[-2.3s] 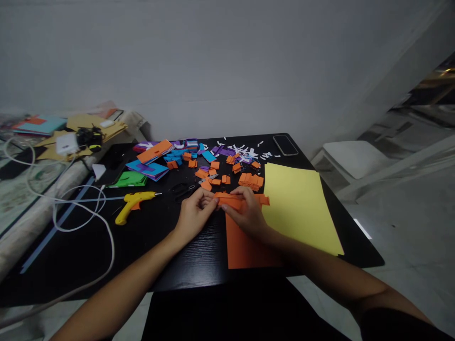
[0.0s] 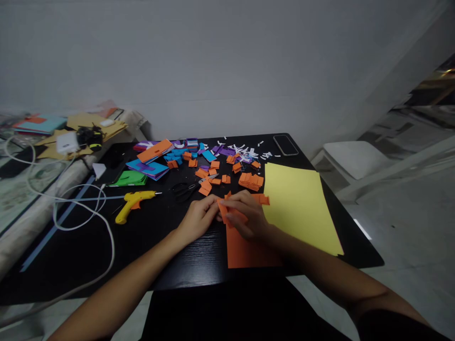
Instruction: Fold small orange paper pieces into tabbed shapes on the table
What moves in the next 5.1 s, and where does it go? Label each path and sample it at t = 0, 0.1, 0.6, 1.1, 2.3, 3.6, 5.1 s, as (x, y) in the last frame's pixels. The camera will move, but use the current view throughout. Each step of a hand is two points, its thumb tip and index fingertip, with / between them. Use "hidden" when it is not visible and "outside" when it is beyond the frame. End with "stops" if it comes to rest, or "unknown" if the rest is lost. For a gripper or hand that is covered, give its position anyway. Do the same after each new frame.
folded orange paper piece with tabs: (227, 211) (227, 211) (223, 216) (225, 210) (225, 201) (225, 199) (224, 197)
left hand: (221, 203)/(223, 210) (220, 203)/(223, 211) (224, 208)/(221, 215) (225, 205)/(219, 203) (223, 205)/(219, 194) (220, 206)/(223, 203) (222, 201)/(221, 204)
right hand: (226, 218)/(219, 204) (226, 211)/(223, 200) (221, 211)/(224, 206) (225, 204)/(225, 197) (228, 199)/(231, 192) (225, 208)/(226, 196) (228, 198)/(230, 191)

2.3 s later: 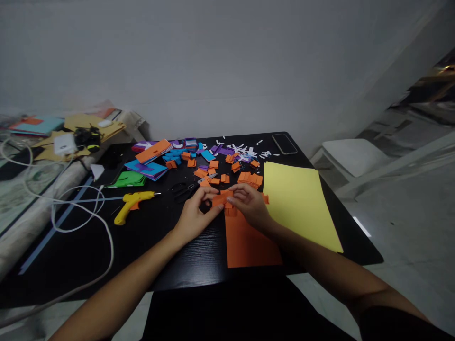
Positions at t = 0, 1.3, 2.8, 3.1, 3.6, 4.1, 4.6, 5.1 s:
folded orange paper piece with tabs: (225, 201) (225, 199) (224, 196) (224, 195) (220, 207) stops
left hand: (223, 205)/(218, 193) (220, 205)/(223, 202) (221, 201)/(220, 203) (222, 199)/(219, 203) (221, 202)/(219, 198) (218, 203)/(221, 200) (220, 203)/(218, 201) (219, 202)/(213, 201)
right hand: (227, 198)/(231, 191) (224, 208)/(225, 195) (227, 198)/(229, 190) (228, 196)/(231, 186) (222, 203)/(226, 197) stops

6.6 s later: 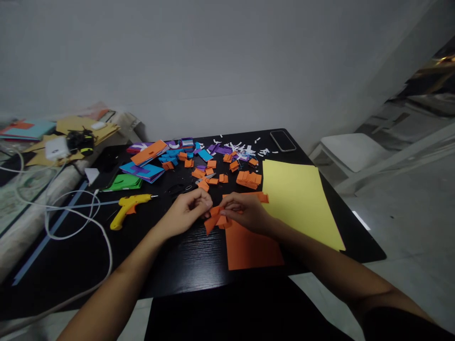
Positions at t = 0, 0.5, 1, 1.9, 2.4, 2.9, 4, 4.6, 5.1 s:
folded orange paper piece with tabs: (215, 218) (215, 218) (214, 217) (215, 216) (219, 207) (221, 205) (224, 201) (224, 201) (218, 204)
left hand: (213, 202)/(211, 209) (218, 210)/(215, 214) (217, 207)/(220, 208) (218, 205)/(218, 209) (216, 200)/(217, 202) (219, 203)/(215, 207) (224, 209)/(225, 203) (222, 206)/(226, 205) (218, 201)/(218, 204)
right hand: (220, 213)/(221, 210) (221, 213)/(222, 210) (221, 211)/(222, 209) (221, 213)/(221, 209) (222, 207)/(226, 201) (224, 202)/(229, 197) (226, 201)/(227, 193) (225, 205)/(223, 194) (222, 205)/(225, 198)

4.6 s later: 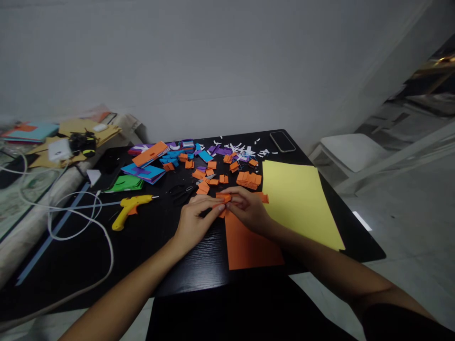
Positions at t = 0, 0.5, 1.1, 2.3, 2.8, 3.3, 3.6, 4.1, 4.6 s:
folded orange paper piece with tabs: (224, 202) (219, 204) (217, 206) (219, 209) stops
left hand: (223, 207)/(226, 205) (219, 202)/(219, 204) (220, 202)/(215, 208) (218, 203)/(219, 200) (219, 204)/(218, 202) (219, 204)/(218, 201) (217, 202)/(215, 199) (217, 202)/(215, 198) (219, 204)/(218, 202)

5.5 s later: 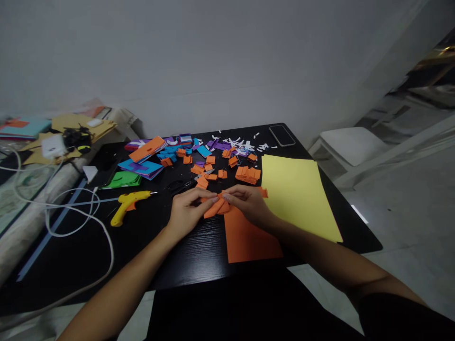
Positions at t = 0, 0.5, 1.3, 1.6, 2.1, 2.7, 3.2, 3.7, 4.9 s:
left hand: (217, 199)/(216, 196) (217, 198)/(216, 196) (218, 198)/(213, 195) (218, 199)/(214, 195) (216, 198)/(216, 197) (217, 198)/(216, 195) (215, 194)/(211, 189) (220, 208)/(225, 207) (223, 221)/(224, 218)
right hand: (223, 197)/(222, 196) (224, 195)/(222, 195) (225, 196)/(222, 196) (225, 195)/(222, 196) (222, 198)/(221, 195) (223, 195)/(222, 195) (223, 201)/(219, 189) (228, 197)/(223, 190) (223, 211)/(221, 207)

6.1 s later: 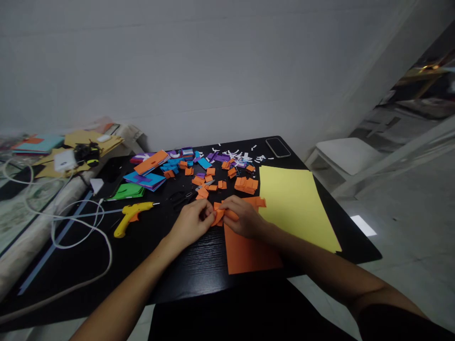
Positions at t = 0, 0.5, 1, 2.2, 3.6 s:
folded orange paper piece with tabs: (223, 214) (221, 216) (218, 218) (221, 222) (218, 204)
left hand: (214, 213)/(211, 217) (212, 213)/(210, 217) (213, 224)/(219, 206) (219, 231)/(220, 223) (218, 209)/(213, 204)
right hand: (223, 215)/(219, 213) (222, 220)/(217, 213) (218, 223)/(219, 212) (222, 227)/(212, 219) (220, 213)/(220, 201)

